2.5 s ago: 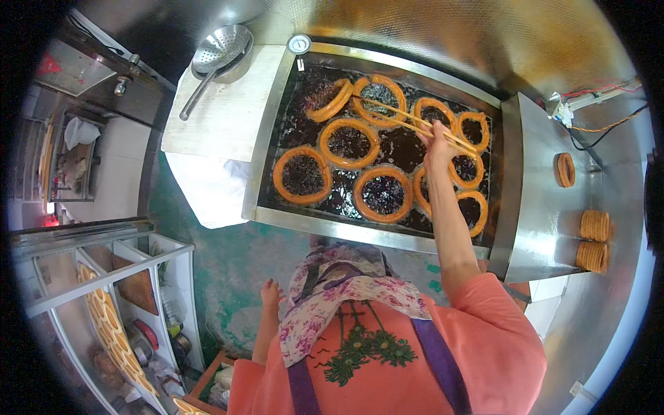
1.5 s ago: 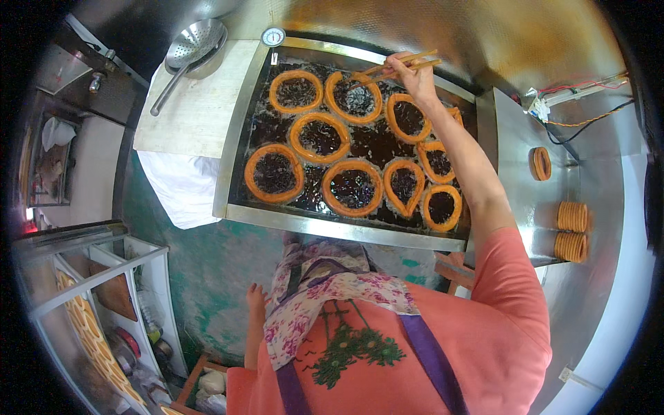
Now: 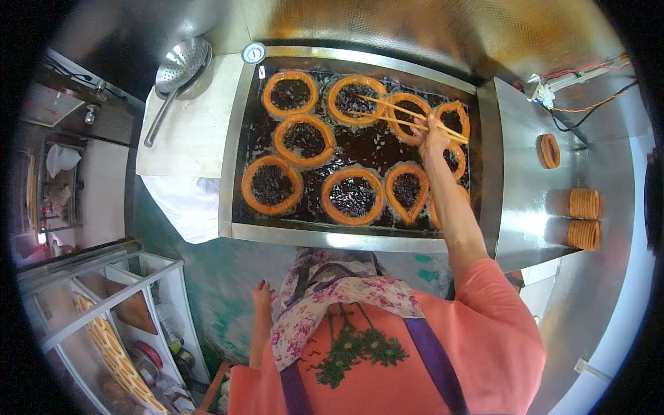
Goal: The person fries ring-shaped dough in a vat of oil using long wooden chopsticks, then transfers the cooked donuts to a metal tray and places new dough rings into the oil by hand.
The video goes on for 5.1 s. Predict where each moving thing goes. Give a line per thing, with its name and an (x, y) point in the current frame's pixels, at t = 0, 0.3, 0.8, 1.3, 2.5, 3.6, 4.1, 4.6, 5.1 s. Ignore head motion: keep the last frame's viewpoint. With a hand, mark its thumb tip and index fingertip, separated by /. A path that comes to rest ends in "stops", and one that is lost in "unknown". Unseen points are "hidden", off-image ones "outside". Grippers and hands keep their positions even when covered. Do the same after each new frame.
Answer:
long wooden chopsticks: (411, 117) (407, 122) (431, 165) (432, 191) (441, 251) (406, 315) (401, 318) (440, 298) (451, 285)
left hand: (268, 282)/(264, 280) (263, 283)/(259, 279) (265, 271)/(261, 267) (259, 271)/(256, 266) (251, 286)/(248, 281) (268, 334)/(264, 326) (262, 354)/(258, 347) (272, 341)/(269, 337) (274, 332)/(272, 326)
right hand: (431, 115)/(429, 115) (434, 130)/(428, 128) (458, 175)/(454, 172) (452, 188)/(449, 188) (469, 271)/(467, 256) (396, 323)/(402, 319) (394, 323)/(399, 316) (446, 303)/(448, 296) (461, 294)/(460, 290)

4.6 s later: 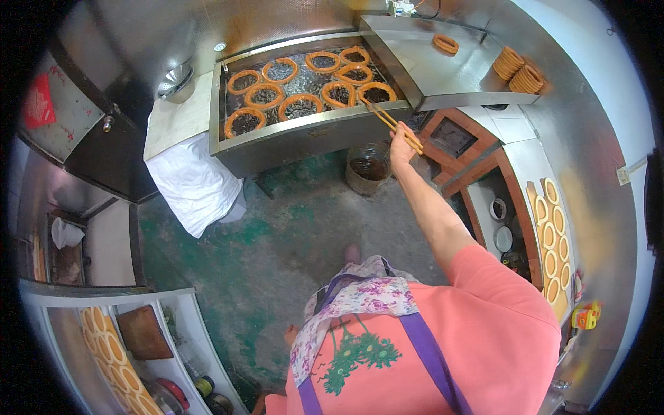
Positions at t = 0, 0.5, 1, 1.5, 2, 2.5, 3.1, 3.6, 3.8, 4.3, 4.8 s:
long wooden chopsticks: (393, 126) (404, 126) (417, 130) (397, 101) (380, 102) (373, 102) (363, 77) (377, 70) (383, 71) (389, 74) (434, 60)
teardrop fried dough ring: (338, 94) (338, 94) (338, 94) (338, 94) (338, 94) (337, 93) (319, 68) (334, 66) (337, 67) (338, 69) (387, 48)
left hand: (295, 325)/(292, 325) (291, 305)/(289, 303) (278, 285)/(276, 283) (274, 245)/(273, 246) (269, 209)/(268, 212) (268, 203)/(267, 207) (276, 205)/(275, 209) (281, 205)/(281, 210) (282, 201)/(282, 205) (283, 198)/(283, 202) (279, 214)/(276, 214)
right hand: (400, 125)/(399, 122) (417, 128)/(417, 128) (427, 132)/(424, 130) (414, 102)/(412, 104) (389, 98)/(390, 102) (390, 102)/(387, 105) (399, 86)/(393, 87) (410, 75)/(405, 78) (412, 77)/(408, 79) (416, 79)/(412, 81) (463, 77)/(458, 78)

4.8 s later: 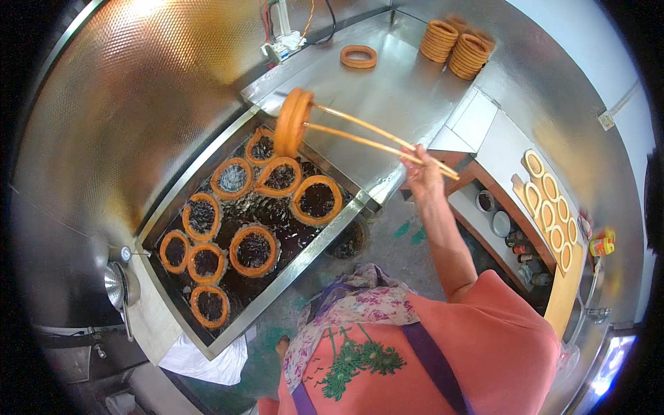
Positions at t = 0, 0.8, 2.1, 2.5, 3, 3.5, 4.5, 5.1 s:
long wooden chopsticks: (368, 135) (349, 106) (317, 195) (314, 203) (310, 191) (296, 191) (334, 149) (362, 80)
teardrop fried dough ring: (293, 122) (375, 78) stops
pointed fried dough ring: (278, 176) (278, 176) (275, 195) (276, 191) (256, 169) (245, 182) (273, 138) (316, 92)
left hand: (291, 337)/(288, 337) (303, 348)/(305, 348) (280, 347)/(283, 346) (269, 349)/(272, 348) (267, 352)/(269, 351) (276, 355)/(278, 355) (283, 343)/(286, 343) (309, 351)/(307, 353)
right hand: (420, 147)/(412, 147) (384, 94)/(380, 95) (323, 183)/(325, 184) (335, 201)/(334, 203) (348, 195)/(340, 195) (327, 186)/(322, 185) (383, 156)/(376, 154) (377, 70)/(378, 71)

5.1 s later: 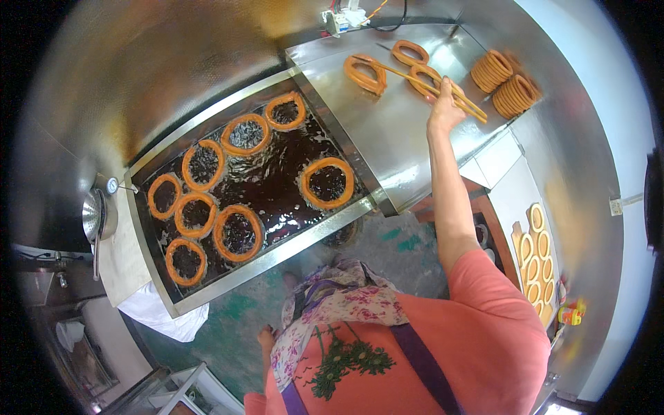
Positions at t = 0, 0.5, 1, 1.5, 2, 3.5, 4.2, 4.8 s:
long wooden chopsticks: (425, 84) (313, 106) (302, 119) (314, 146) (308, 184) (306, 157) (417, 111) (397, 75)
pointed fried dough ring: (365, 75) (356, 63) stops
small pointed fried dough ring: (285, 111) (284, 113) (285, 135) (274, 166) (266, 186) (256, 142) (346, 85) (334, 81)
left hand: (273, 328)/(270, 329) (274, 332)/(275, 330) (267, 332)/(269, 330) (256, 325)/(258, 324) (252, 324)/(254, 321) (257, 323)/(258, 321) (259, 313)/(261, 312) (277, 326)/(275, 328)
right hand: (445, 81)/(444, 82) (306, 102)/(309, 98) (298, 112)/(303, 110) (313, 131)/(315, 133) (325, 173)/(324, 175) (361, 158)/(354, 155) (468, 134)/(461, 131) (410, 64)/(410, 64)

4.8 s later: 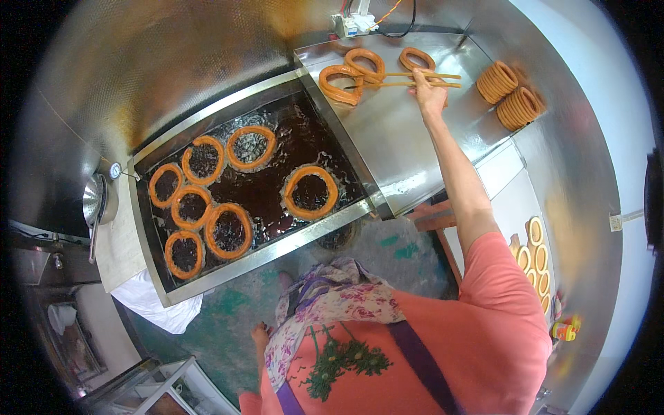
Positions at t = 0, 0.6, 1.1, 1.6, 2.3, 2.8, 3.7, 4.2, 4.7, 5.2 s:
long wooden chopsticks: (403, 80) (422, 57) (449, 77) (362, 193) (268, 191) (257, 184) (273, 144) (301, 140) (432, 123) (496, 137)
small pointed fried dough ring: (341, 84) (375, 79) (402, 79) stops
large round fried dough ring: (228, 230) (228, 230) (228, 230) (228, 230) (228, 230) (237, 225) (218, 164) (241, 147) (359, 103) (442, 130)
medium round fried dough ring: (310, 192) (310, 192) (310, 192) (297, 201) (285, 189) (312, 154) stops
left hand: (269, 324)/(266, 325) (279, 333)/(275, 332) (272, 331)/(276, 330) (260, 314)/(262, 313) (257, 325)/(259, 324) (280, 353)/(282, 352) (271, 334)/(272, 333) (262, 322)/(263, 322) (254, 306)/(252, 306) (263, 310)/(258, 306)
right hand: (416, 70)/(416, 70) (418, 48)/(417, 47) (475, 73)/(472, 70) (372, 182)/(373, 181) (268, 172)/(270, 171) (261, 159)/(261, 160) (306, 127)/(301, 128) (342, 132)/(336, 132) (484, 149)/(477, 145) (516, 133)/(515, 134)

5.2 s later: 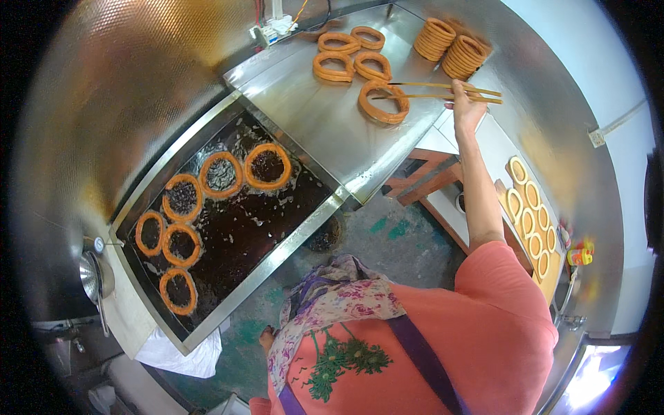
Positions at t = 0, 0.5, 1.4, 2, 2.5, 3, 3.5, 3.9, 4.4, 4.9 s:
long wooden chopsticks: (436, 92) (216, 219) (192, 256) (185, 223) (202, 193) (223, 171) (364, 91) (420, 88) (405, 73) (415, 78)
round fried dough ring: (178, 290) (178, 290) (194, 297) (153, 272) (161, 229) (170, 204) (288, 110) (358, 131) (356, 130) (367, 121)
left hand: (279, 330)/(272, 329) (283, 352)/(286, 350) (292, 368)/(295, 365) (294, 362)/(297, 360) (299, 359)/(301, 357) (280, 347)/(280, 345) (273, 333)/(269, 331) (275, 328)/(272, 327) (277, 330)/(275, 329) (279, 331)/(279, 329)
right hand: (455, 81)/(456, 82) (224, 191)/(224, 190) (184, 231)/(187, 234) (206, 194)/(206, 199) (223, 169)/(221, 171) (254, 149)/(250, 151) (424, 79)/(416, 79) (425, 69)/(426, 70) (407, 56)/(408, 55) (420, 55)/(424, 55)

